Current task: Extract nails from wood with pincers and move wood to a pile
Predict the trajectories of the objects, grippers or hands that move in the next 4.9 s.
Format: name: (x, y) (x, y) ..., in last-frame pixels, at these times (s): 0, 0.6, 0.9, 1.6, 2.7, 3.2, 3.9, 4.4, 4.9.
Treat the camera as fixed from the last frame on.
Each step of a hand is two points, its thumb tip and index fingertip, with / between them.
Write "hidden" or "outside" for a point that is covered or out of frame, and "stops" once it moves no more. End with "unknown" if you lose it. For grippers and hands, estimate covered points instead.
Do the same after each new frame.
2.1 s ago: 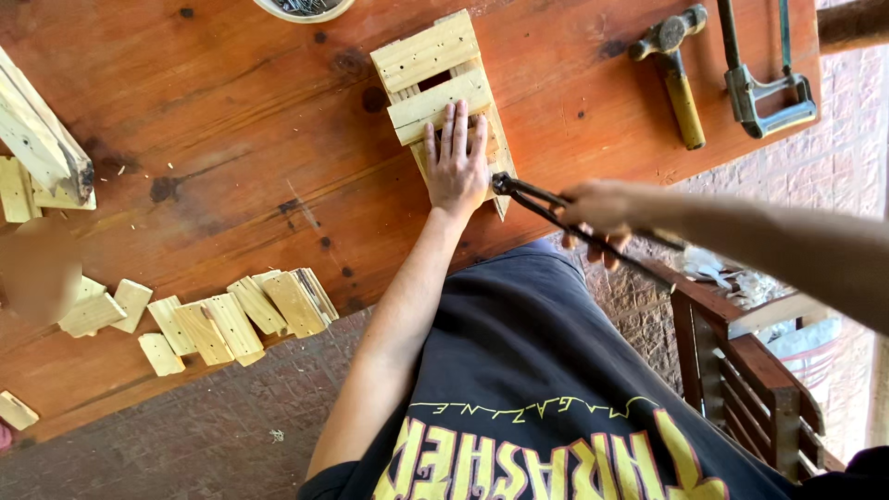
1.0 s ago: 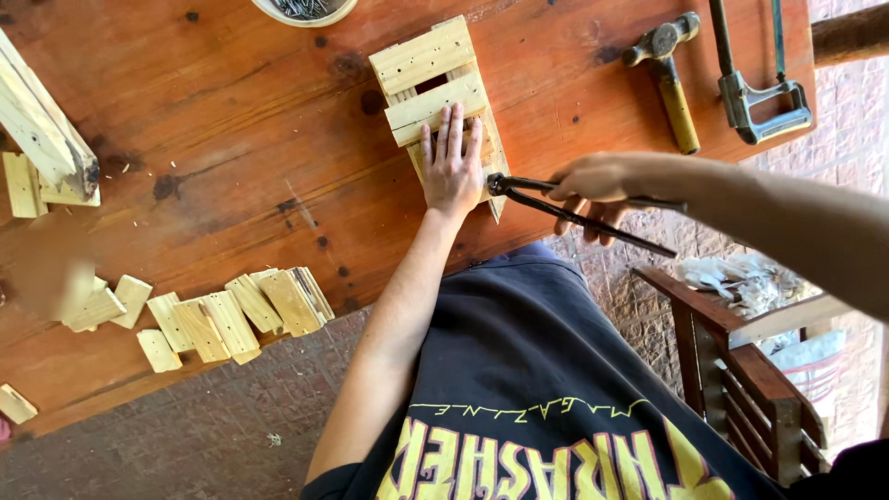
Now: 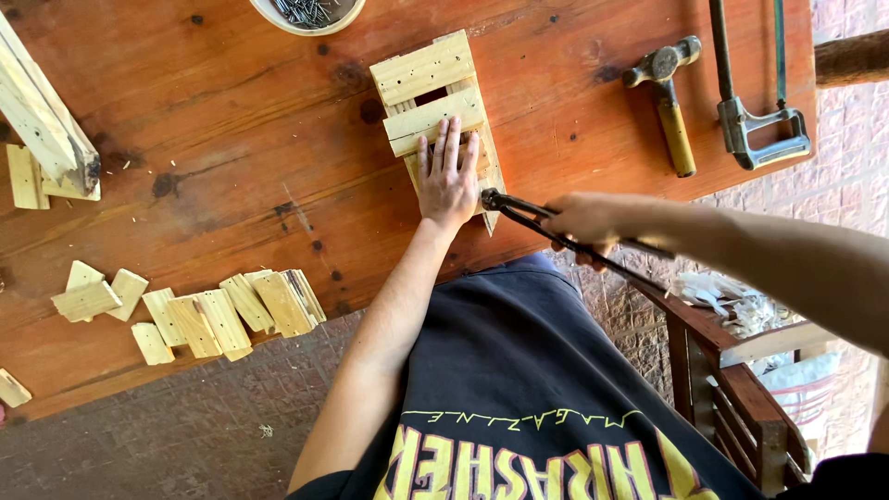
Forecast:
long black metal pincers: (572, 233) (573, 234) (578, 217) (592, 176) (598, 215) (565, 264) (529, 273) (528, 261) (549, 242)
left hand: (468, 163)/(477, 134) (465, 162)/(477, 134) (465, 164)/(477, 135) (467, 166)/(480, 137) (468, 162)/(477, 137) (486, 209)/(497, 197) (433, 201)/(456, 199) (432, 145)/(445, 162) outside
right hand: (548, 225)/(543, 224) (544, 227)/(539, 225) (546, 211)/(541, 208) (558, 181)/(545, 186) (584, 218)/(581, 220) (575, 286)/(544, 275) (536, 286)/(504, 273) (530, 274)/(499, 255) (553, 252)/(529, 225)

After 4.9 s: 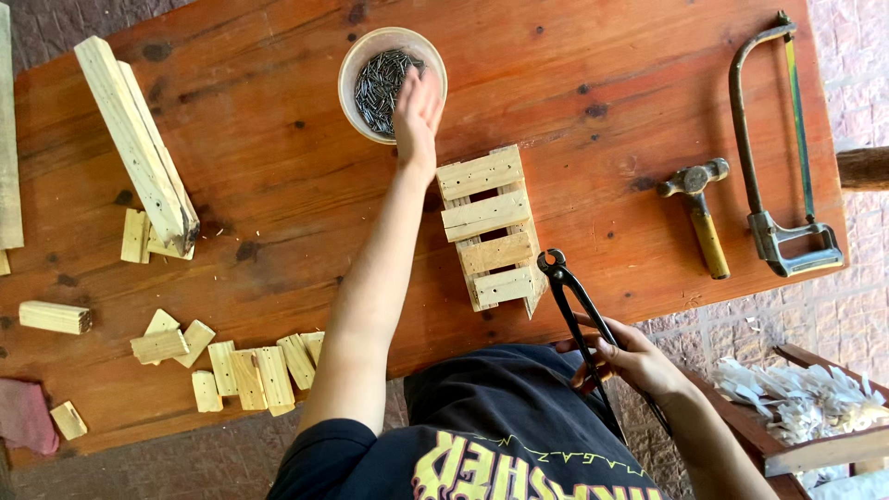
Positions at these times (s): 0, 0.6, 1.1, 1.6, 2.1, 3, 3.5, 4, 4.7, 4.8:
long black metal pincers: (590, 333) (601, 342) (609, 313) (595, 276) (615, 274) (629, 269) (579, 257) (619, 280) (621, 270) (624, 273)
left hand: (419, 79)/(410, 66) (494, 247)/(496, 228) (510, 211)/(521, 185) (508, 212)/(520, 179) stops
right hand: (595, 344)/(571, 315) (590, 336)/(579, 311) (581, 304)/(575, 295) (553, 268)/(571, 261) (581, 271)/(582, 276) (591, 266)/(597, 278) (553, 243)/(557, 250) (583, 269)/(587, 286) (580, 260)/(592, 278) (586, 265)/(600, 281)

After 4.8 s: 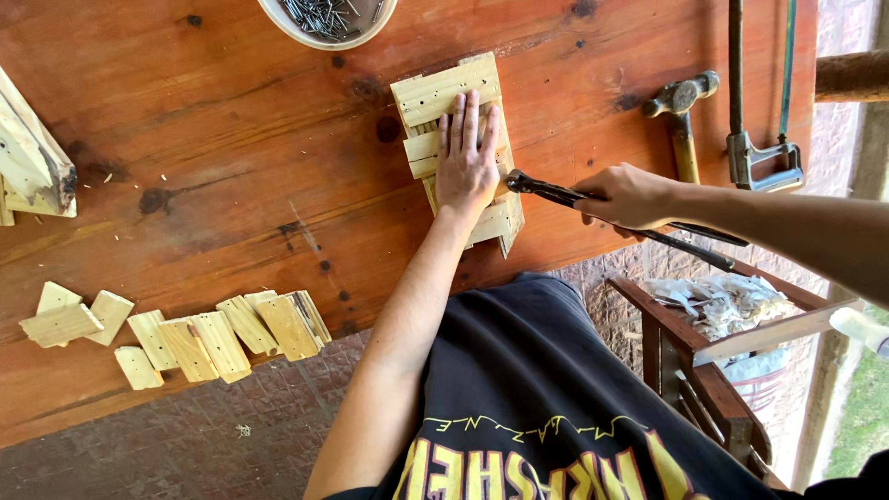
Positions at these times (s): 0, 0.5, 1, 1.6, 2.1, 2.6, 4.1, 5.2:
long black metal pincers: (618, 212) (590, 195) (606, 191) (599, 193) (597, 235) (600, 211) (589, 277) (540, 257)
small slatted wooden pallet piece: (457, 149) (458, 148) (457, 150) (456, 149) (457, 152) (457, 152) (463, 168) (463, 168)
left hand: (477, 144)/(494, 105) (474, 143)/(496, 103) (474, 143)/(495, 103) (471, 144)/(494, 104) (468, 148)/(493, 106) (475, 143)/(494, 107) (500, 211)/(504, 201) (378, 35)/(384, 41)
right hand: (577, 205)/(591, 222) (549, 185)/(556, 194) (549, 181)/(558, 190) (539, 183)/(543, 199) (558, 211)/(566, 238) (546, 196)/(550, 215) (589, 272)/(556, 255) (529, 265)/(507, 220)

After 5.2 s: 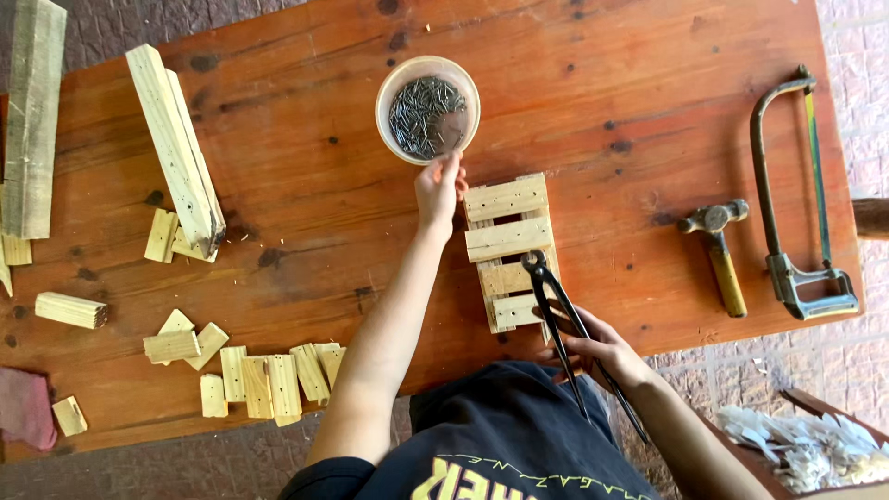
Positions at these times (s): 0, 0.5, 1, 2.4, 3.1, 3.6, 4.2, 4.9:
long black metal pincers: (576, 337) (576, 359) (567, 349) (562, 363) (575, 379) (581, 366) (575, 349) (565, 312)
left hand: (457, 152)/(461, 156) (487, 241)/(479, 219) (493, 244)/(475, 214) (525, 254)/(512, 218) (525, 257)/(510, 216) (515, 332)/(499, 295) (520, 326)/(501, 299) (516, 320)/(502, 299)
right hand: (565, 343)/(548, 302) (562, 360)/(538, 331) (548, 338)/(530, 328) (523, 338)/(523, 348) (537, 364)/(534, 359) (539, 354)/(541, 341) (526, 340)/(534, 344) (521, 313)/(533, 334)

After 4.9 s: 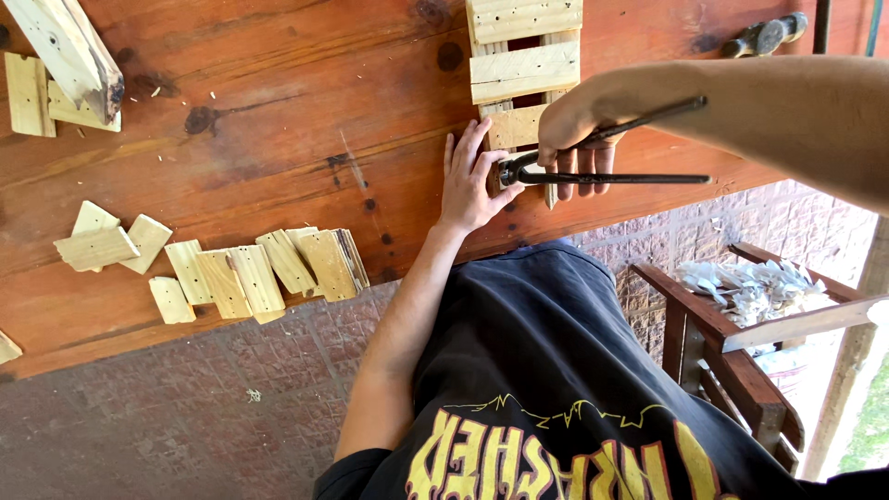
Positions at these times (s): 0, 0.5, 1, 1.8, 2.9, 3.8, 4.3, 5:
long black metal pincers: (600, 158) (610, 208) (602, 152) (602, 232) (592, 229) (606, 241) (622, 211) (610, 213)
right hand: (545, 165)/(556, 190) (547, 197)/(557, 206) (534, 166)/(542, 181) (554, 209)/(565, 229) (561, 221)/(568, 223) (576, 241)/(565, 232) (574, 214)/(567, 196) (563, 204)/(549, 199)

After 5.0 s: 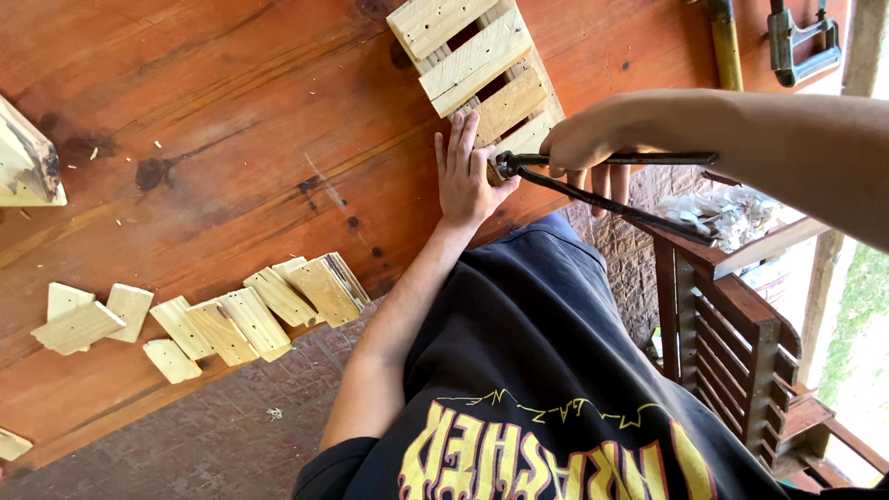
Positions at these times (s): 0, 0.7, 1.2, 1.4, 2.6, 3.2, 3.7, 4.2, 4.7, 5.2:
long black metal pincers: (604, 181) (580, 221) (586, 238) (590, 234) (596, 221) (611, 208) (636, 201) (601, 160) (577, 160) (595, 172)
small slatted wooden pallet piece: (482, 78) (481, 81) (480, 78) (482, 78) (487, 66) (483, 62) stops
left hand: (520, 166)/(493, 144) (509, 164)/(494, 145) (516, 165)/(492, 146) (516, 164)/(493, 143) (526, 161)/(496, 138) (519, 166)/(501, 132) (531, 167)/(536, 161) (422, 28)/(424, 23) (402, 3)/outside (491, 133)/(474, 99)
right hand: (557, 182)/(539, 176) (530, 203)/(531, 194) (550, 225)/(549, 218) (550, 216)/(543, 204) (553, 203)/(550, 201) (588, 204)/(570, 198) (621, 202)/(580, 197) (598, 156)/(558, 144) (556, 156)/(531, 139) (574, 166)/(540, 147)

